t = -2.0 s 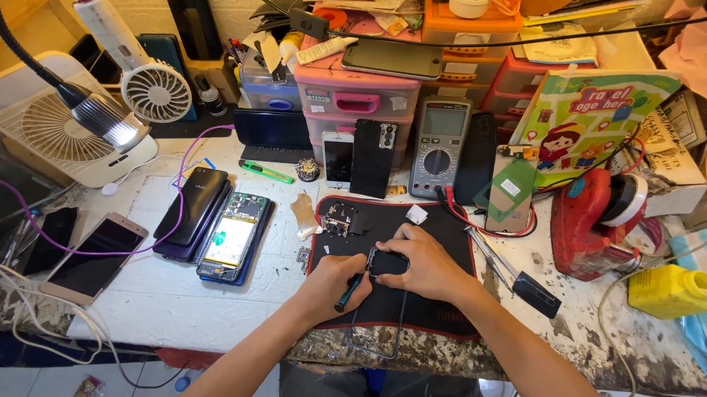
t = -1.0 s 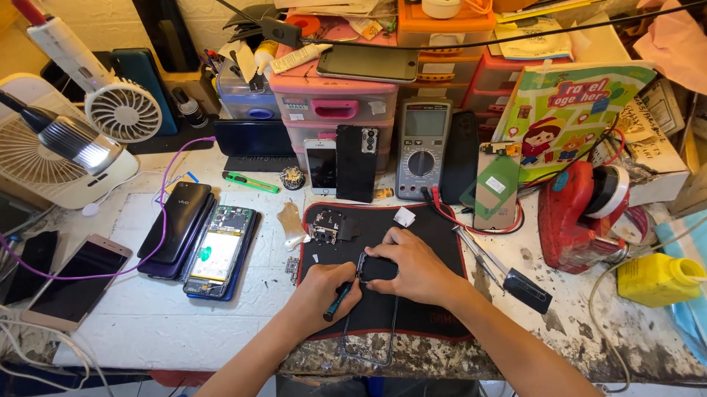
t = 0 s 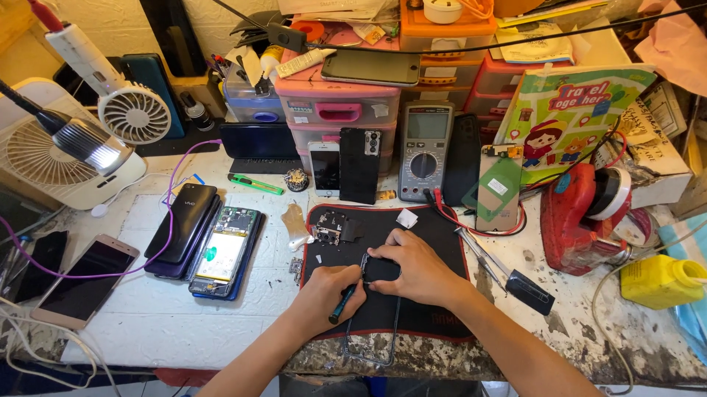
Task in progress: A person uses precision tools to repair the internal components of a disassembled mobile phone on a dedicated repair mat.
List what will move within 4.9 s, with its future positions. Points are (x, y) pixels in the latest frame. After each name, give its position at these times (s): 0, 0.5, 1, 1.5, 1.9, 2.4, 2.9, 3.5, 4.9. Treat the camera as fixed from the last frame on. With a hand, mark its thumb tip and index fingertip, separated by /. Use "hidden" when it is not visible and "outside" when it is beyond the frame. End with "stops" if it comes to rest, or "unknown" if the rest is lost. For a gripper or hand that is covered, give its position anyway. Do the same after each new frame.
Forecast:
blue precision screwdriver: (344, 302) (343, 304) (344, 305) (343, 303) (341, 292) (338, 291) (337, 293) (338, 290) (338, 283)
left hand: (365, 284)/(346, 293) (364, 285)/(344, 295) (364, 286)/(339, 297) (364, 282)/(343, 294) (358, 272)/(350, 286) (354, 272)/(349, 280) (354, 274)/(350, 279) (352, 275)/(349, 279) (356, 271)/(356, 265)
right hand: (371, 287)/(368, 251) (371, 288)/(369, 251) (371, 288)/(368, 252) (371, 287)/(368, 251) (374, 295)/(373, 262) (368, 264)/(364, 254) (359, 258)/(359, 262) (363, 259)/(364, 260) (396, 232)/(394, 220)

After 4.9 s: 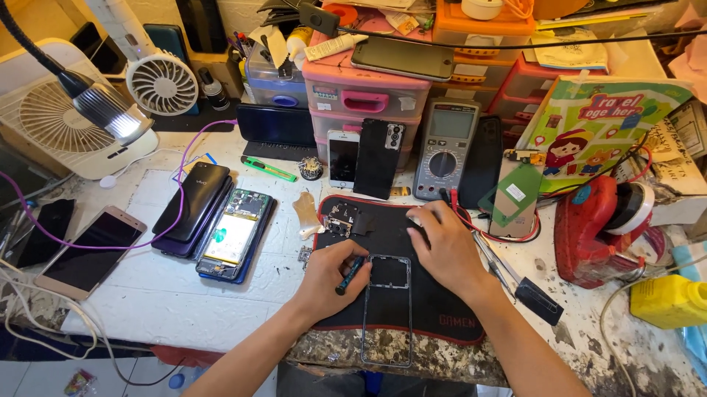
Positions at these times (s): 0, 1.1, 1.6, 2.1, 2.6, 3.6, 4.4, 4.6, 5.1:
dark hollow phone frame: (388, 309) (363, 302) stops
blue precision screwdriver: (349, 276) (357, 278) (358, 278) (358, 282) (359, 280) (359, 282) (359, 281) (356, 279) (405, 251)
left hand: (368, 266)/(368, 259) (377, 269)/(371, 272) (374, 266)/(368, 276) (376, 269)/(366, 281) (373, 266)/(365, 278) (374, 268)/(362, 281) (371, 265)/(365, 276) (371, 266)/(364, 271) (387, 259)/(402, 247)
right hand: (411, 230)/(409, 217) (386, 259)/(389, 262) (388, 257)/(391, 263) (387, 258)/(391, 266) (387, 258)/(390, 267) (387, 258)/(391, 267) (386, 258)/(391, 267) (386, 258)/(387, 265) (420, 219)/(403, 227)

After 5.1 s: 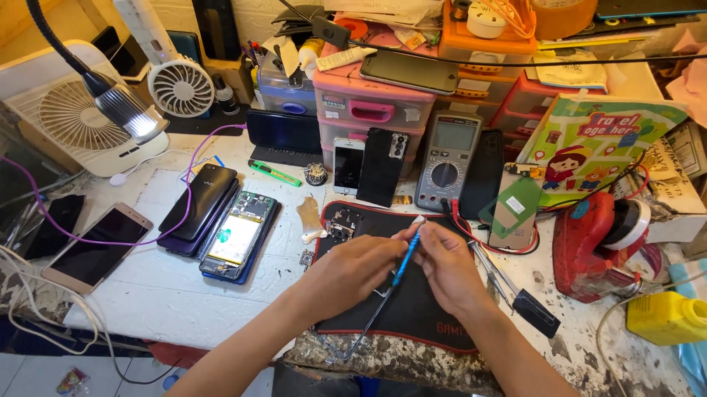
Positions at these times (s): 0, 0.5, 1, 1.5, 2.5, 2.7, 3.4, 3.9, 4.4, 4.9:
blue precision screwdriver: (407, 257) (394, 269) stops
left hand: (388, 264)/(404, 253) (363, 268)/(364, 260) (363, 267)/(366, 264) (363, 269)/(366, 268) stops
right hand: (422, 227)/(405, 234) (387, 268)/(383, 267) (381, 261)/(373, 261) stops

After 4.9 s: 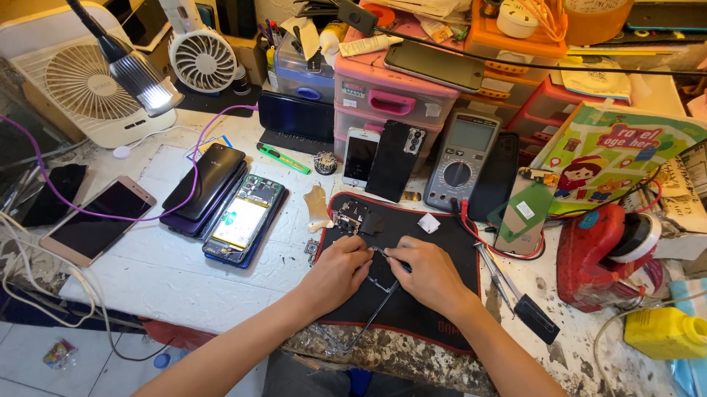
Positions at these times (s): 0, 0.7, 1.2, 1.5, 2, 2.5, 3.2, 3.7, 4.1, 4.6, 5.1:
left hand: (370, 262)/(371, 264) (371, 263)/(371, 265) (370, 263)/(369, 267) (369, 263)/(371, 265) (369, 264)/(370, 268) (370, 263)/(372, 263) (369, 262)/(372, 262) (371, 260)/(371, 259) (377, 252)/(377, 254) (357, 226)/(351, 234) (373, 252)/(374, 251)
right hand: (390, 258)/(385, 259) (390, 258)/(384, 258) (387, 252)/(380, 253) (385, 254)/(379, 254) (391, 259)/(386, 257) (389, 255)/(384, 254) (392, 260)/(387, 260) (397, 248)/(391, 244) (392, 266)/(397, 262) stops

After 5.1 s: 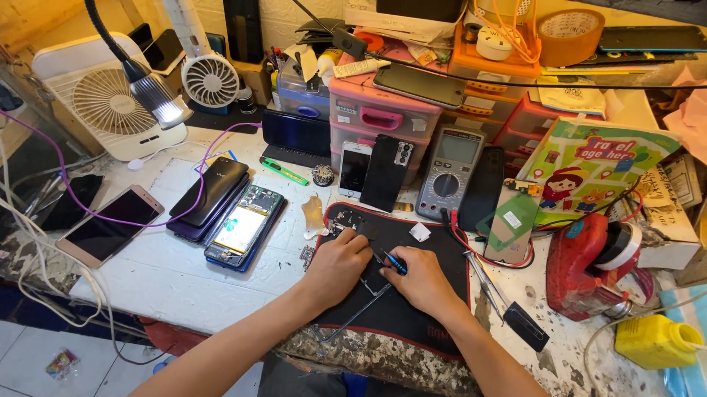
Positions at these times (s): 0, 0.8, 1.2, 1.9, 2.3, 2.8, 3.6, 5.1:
dark hollow phone frame: (352, 296) (350, 298) (351, 298) (349, 299) (350, 298) (349, 298) (352, 297) (385, 262)
blue precision screwdriver: (394, 262) (394, 263) (395, 262) (395, 262) (394, 262) (393, 261) (398, 263) (436, 312)
left hand: (365, 258)/(367, 257) (345, 231)/(333, 240) (357, 262)/(370, 258) (362, 265)/(376, 264) (359, 262)/(376, 262) (365, 268)/(378, 269) (347, 278)/(348, 270) (391, 280)/(392, 280)
right hand: (383, 271)/(388, 267) (385, 270)/(388, 267) (384, 270)/(386, 267) (384, 270)/(386, 267) (384, 269)/(386, 266) (385, 269)/(386, 266) (389, 264)/(389, 268) (423, 301)/(420, 285)

